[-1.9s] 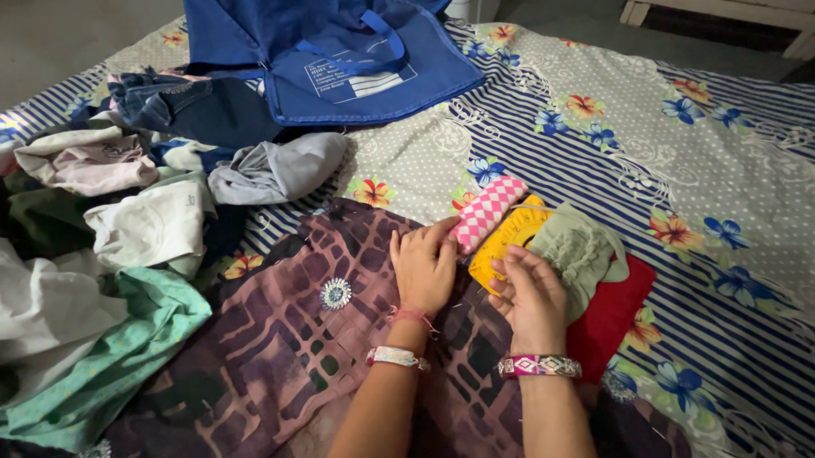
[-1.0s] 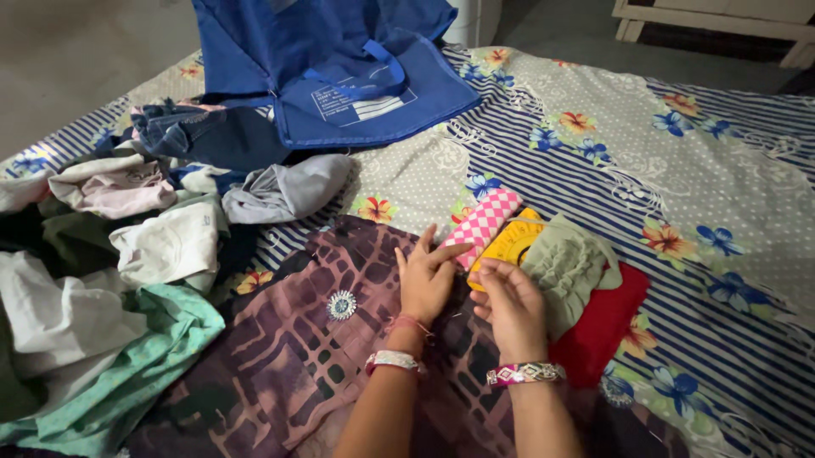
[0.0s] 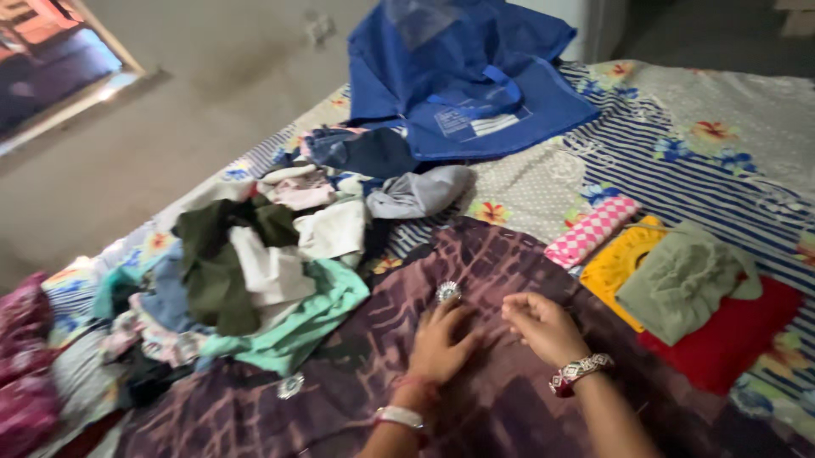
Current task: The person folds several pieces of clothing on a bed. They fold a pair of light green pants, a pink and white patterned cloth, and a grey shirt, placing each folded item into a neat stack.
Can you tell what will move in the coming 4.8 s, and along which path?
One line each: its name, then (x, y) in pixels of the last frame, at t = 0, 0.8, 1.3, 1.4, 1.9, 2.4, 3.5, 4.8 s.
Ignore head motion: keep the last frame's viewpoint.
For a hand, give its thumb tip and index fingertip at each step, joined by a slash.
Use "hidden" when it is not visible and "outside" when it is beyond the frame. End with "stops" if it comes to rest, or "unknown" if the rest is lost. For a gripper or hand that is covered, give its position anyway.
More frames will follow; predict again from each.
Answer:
grey shirt: (420, 192) (420, 192) (411, 197) (410, 194) (394, 235) (301, 445) (333, 336) (232, 454)
left hand: (474, 334)/(468, 308) (363, 399)/(327, 350) (361, 397)/(325, 347) (361, 397)/(324, 347) (364, 389)/(331, 349) (227, 304)/(282, 271) (212, 378)/(112, 297) outside
right hand: (509, 311)/(505, 305) (424, 313)/(428, 303) (414, 200)/(421, 195) (414, 197)/(421, 194) (372, 125)/(382, 125) (223, 225)/(247, 216) (333, 150)/(336, 159) (385, 281)/(384, 265)

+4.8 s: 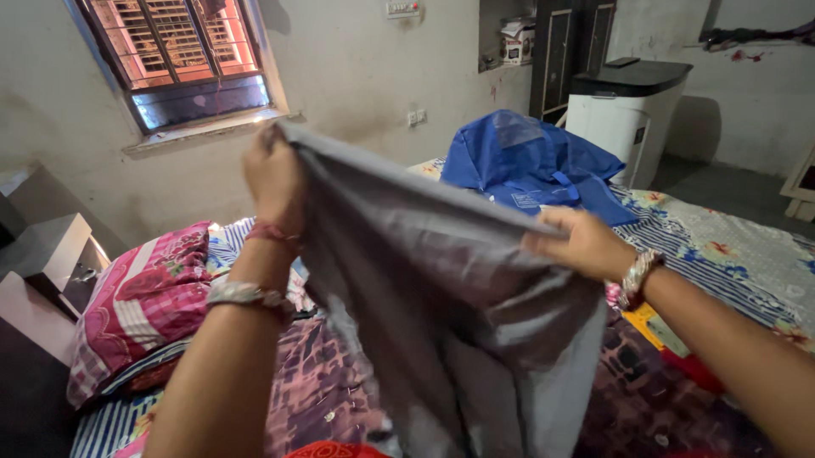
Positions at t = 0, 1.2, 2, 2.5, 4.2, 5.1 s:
grey shirt: (452, 299) (451, 203) (486, 381) (490, 373) (418, 329) (419, 353)
left hand: (278, 123)/(283, 125) (250, 130)/(272, 129) (370, 396)/(377, 394) (379, 406)/(392, 368) (192, 276)/(139, 230) (325, 328)/(298, 305)
right hand: (544, 240)/(540, 236) (644, 90)/(620, 86) (581, 320)/(568, 317) (546, 352)/(539, 350) (504, 178)/(517, 139) (488, 297)/(502, 264)

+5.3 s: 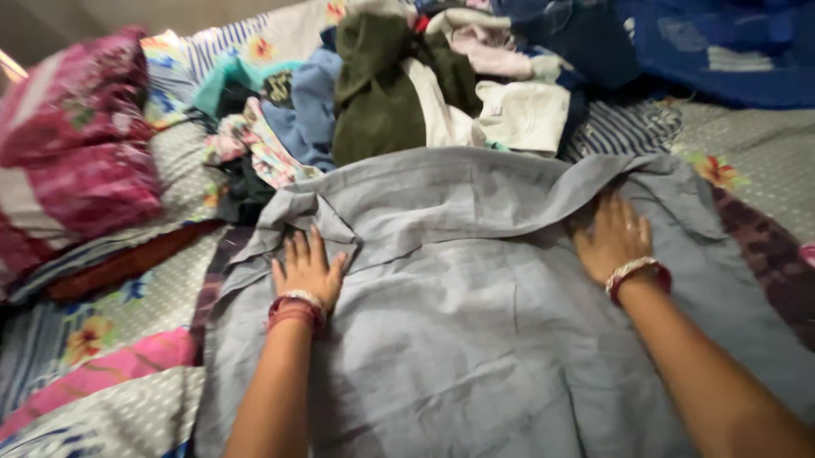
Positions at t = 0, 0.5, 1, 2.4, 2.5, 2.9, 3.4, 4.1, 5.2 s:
grey shirt: (478, 305) (479, 341) (479, 341) (477, 319) (476, 312) (499, 322) (529, 379) (495, 375) (493, 381)
left hand: (346, 257)/(312, 227) (373, 411)/(338, 367) outside outside outside outside outside outside/(290, 432) (279, 443)/(289, 376)
right hand: (575, 232)/(605, 193) (590, 335)/(605, 296) outside (659, 379)/(620, 369) (700, 361)/(671, 351) outside outside (448, 378)/(462, 348) (346, 329)/(344, 315)

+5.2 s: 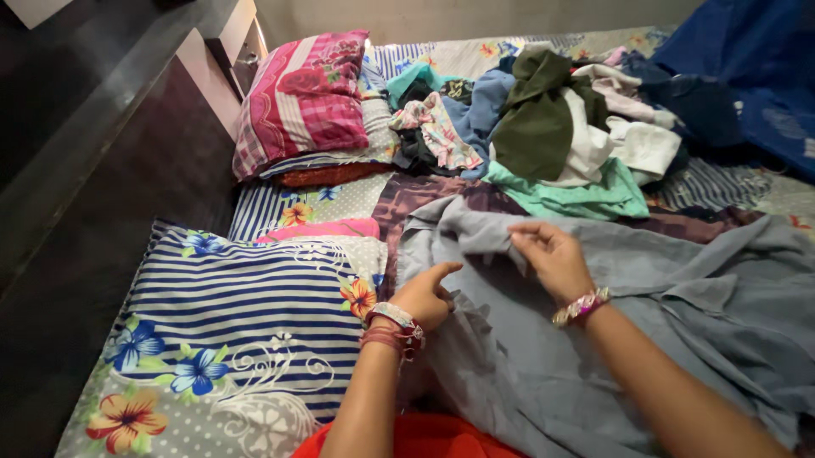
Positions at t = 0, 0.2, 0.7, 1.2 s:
left hand: (447, 306)/(459, 267) (454, 306)/(462, 272) (447, 316)/(472, 278) (478, 302)/(477, 280)
right hand: (516, 240)/(512, 234) (516, 263)/(513, 265) (493, 334)/(486, 308) (477, 322)/(472, 293)

